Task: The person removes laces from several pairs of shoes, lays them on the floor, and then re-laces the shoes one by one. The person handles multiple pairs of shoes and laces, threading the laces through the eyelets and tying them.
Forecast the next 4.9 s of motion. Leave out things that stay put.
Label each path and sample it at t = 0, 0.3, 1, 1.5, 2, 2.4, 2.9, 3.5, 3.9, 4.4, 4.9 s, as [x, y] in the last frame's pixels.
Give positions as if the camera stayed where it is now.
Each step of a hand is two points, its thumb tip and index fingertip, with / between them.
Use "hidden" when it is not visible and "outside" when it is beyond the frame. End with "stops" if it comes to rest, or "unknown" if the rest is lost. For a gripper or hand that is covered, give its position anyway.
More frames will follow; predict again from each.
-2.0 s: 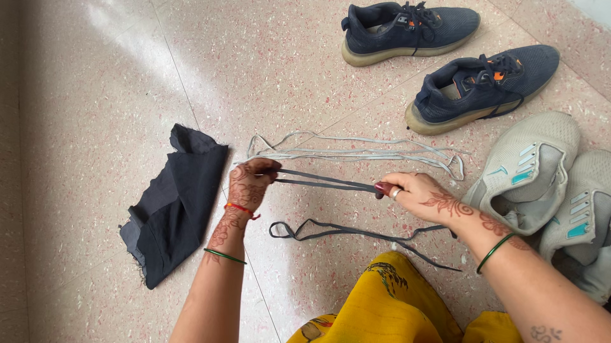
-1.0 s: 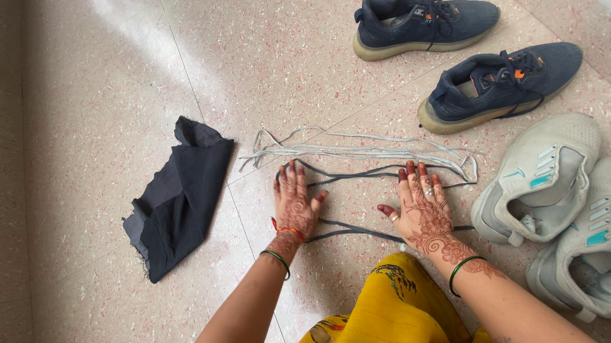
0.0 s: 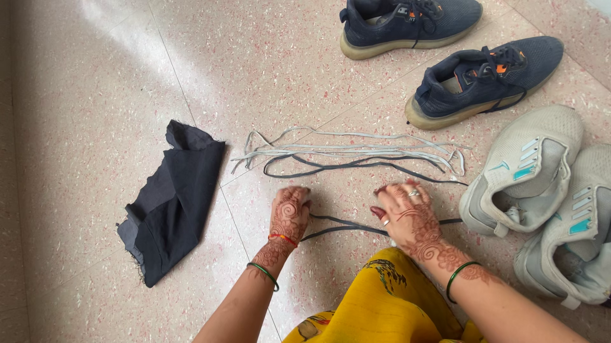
dark grey shoelace: [355, 226] [349, 226] [334, 208] [306, 200] [332, 194] [336, 196] [345, 194] stops
left hand: [307, 205]/[305, 190] [278, 223]/[283, 205] [321, 207]/[329, 191] [237, 193]/[236, 190] [252, 199]/[253, 196] [273, 187]/[256, 176] [326, 186]/[299, 162] [326, 162]/[303, 137] [323, 165]/[301, 144] [366, 235]/[373, 218] [405, 251]/[414, 232]
right hand: [377, 214]/[381, 193] [372, 236]/[367, 220] [330, 216]/[324, 186] [373, 208]/[365, 204] [408, 195]/[411, 188] [389, 199]/[402, 169] [379, 210]/[399, 168] [388, 179]/[414, 140] [391, 179]/[414, 145] [414, 242]/[415, 217] [427, 258]/[417, 237]

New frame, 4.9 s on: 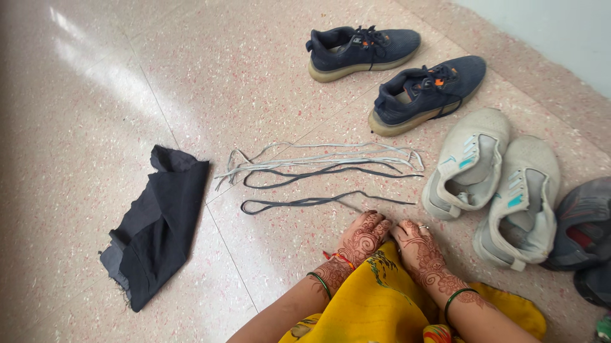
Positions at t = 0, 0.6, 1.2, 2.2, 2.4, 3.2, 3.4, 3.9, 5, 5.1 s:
dark grey shoelace: [325, 200] [429, 232] outside hidden hidden outside outside hidden hidden hidden
left hand: [382, 240]/[389, 222] [408, 233]/[425, 226] outside unknown
right hand: [403, 247]/[393, 230] [450, 245]/[453, 236] outside unknown

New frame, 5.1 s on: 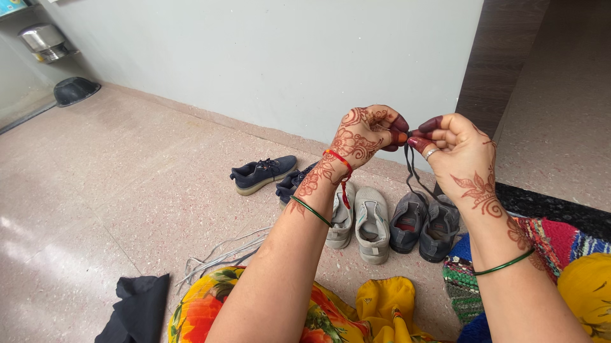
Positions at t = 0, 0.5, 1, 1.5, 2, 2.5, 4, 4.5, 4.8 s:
dark grey shoelace: [411, 171] [399, 182] [409, 176] [385, 182] [416, 148] [426, 164] [431, 59] [433, 61] [431, 63]
left hand: [398, 136]/[404, 127] [400, 136]/[404, 124] [397, 149]/[415, 133] [406, 149]/[413, 152] [383, 158]/[385, 160] [390, 172]/[393, 172] [393, 168]/[397, 167] [384, 177]/[387, 174] [379, 179]/[381, 176]
right hand: [414, 142]/[422, 132] [415, 148]/[412, 133] [415, 142]/[413, 135] [432, 129]/[428, 126] [518, 106]/[518, 108] [446, 100]/[444, 95] outside outside outside

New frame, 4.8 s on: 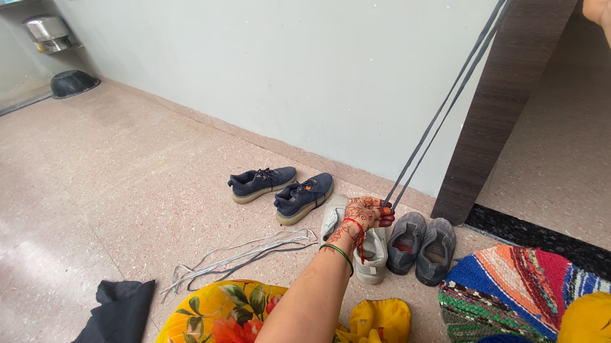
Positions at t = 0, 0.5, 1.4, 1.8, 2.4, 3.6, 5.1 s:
dark grey shoelace: [447, 105] [448, 120] [385, 213] [375, 231] [367, 277] [375, 242] [379, 239]
left hand: [386, 209]/[387, 206] [378, 222]/[376, 210] [407, 163]/[406, 150] [396, 170]/[398, 164] [373, 188]/[375, 187] [423, 221]/[423, 221] [429, 222]/[428, 215]
right hand: outside [486, 4]/[483, 11] [414, 154]/[414, 156] [431, 167]/[425, 165] [463, 215]/[461, 211] [436, 233]/[437, 227] [433, 233]/[439, 227]

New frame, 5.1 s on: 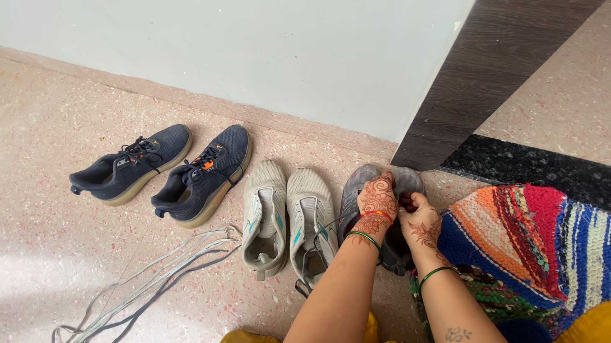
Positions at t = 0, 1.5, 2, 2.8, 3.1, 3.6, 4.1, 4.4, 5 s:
dark grey shoelace: [327, 232] [327, 235] [416, 193] [402, 203] [419, 208] [427, 194] [418, 189] [419, 192] [396, 274]
left hand: [393, 197]/[390, 185] [402, 201]/[393, 195] [396, 196]/[390, 191] [396, 197]/[389, 194] [392, 196]/[387, 196] [387, 193]/[387, 198] [385, 194]/[383, 198] [373, 190]/[362, 182] [410, 215]/[403, 209]
right hand: [399, 208]/[407, 196] [413, 206]/[415, 198] [471, 205]/[468, 198] [404, 207]/[407, 199] [416, 203]/[414, 203] [455, 201]/[450, 202] [445, 189]/[451, 190] [462, 178]/[436, 155] [421, 221]/[402, 211]

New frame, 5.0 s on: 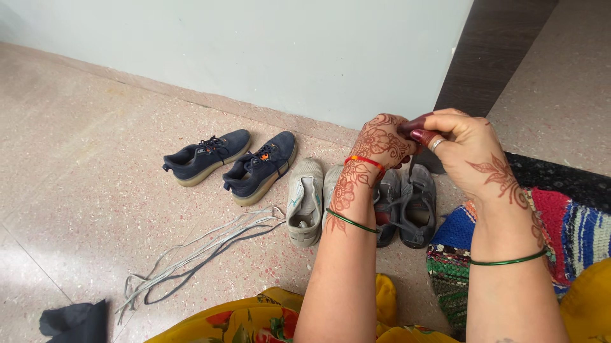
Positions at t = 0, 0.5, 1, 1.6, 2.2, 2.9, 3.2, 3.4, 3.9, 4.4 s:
dark grey shoelace: [409, 179] [402, 200] [350, 190] [349, 187] [350, 187] [350, 185] [350, 186] [351, 184] [353, 180] [417, 182]
left hand: [418, 147]/[414, 146] [360, 152]/[360, 145] [415, 186]/[410, 184] [417, 185]/[409, 183] [410, 183]/[407, 183] [411, 184]/[406, 182] [410, 184]/[405, 184] [409, 183]/[405, 182] [405, 180]/[405, 174] [415, 169]/[407, 168]
right hand: [422, 135]/[412, 130] [437, 170]/[433, 165] [423, 189]/[427, 181] [416, 187]/[422, 182] [431, 187]/[434, 180] [421, 188]/[425, 179] [426, 186]/[431, 179] [433, 184]/[434, 181] [426, 177]/[425, 176] [429, 170]/[423, 167]

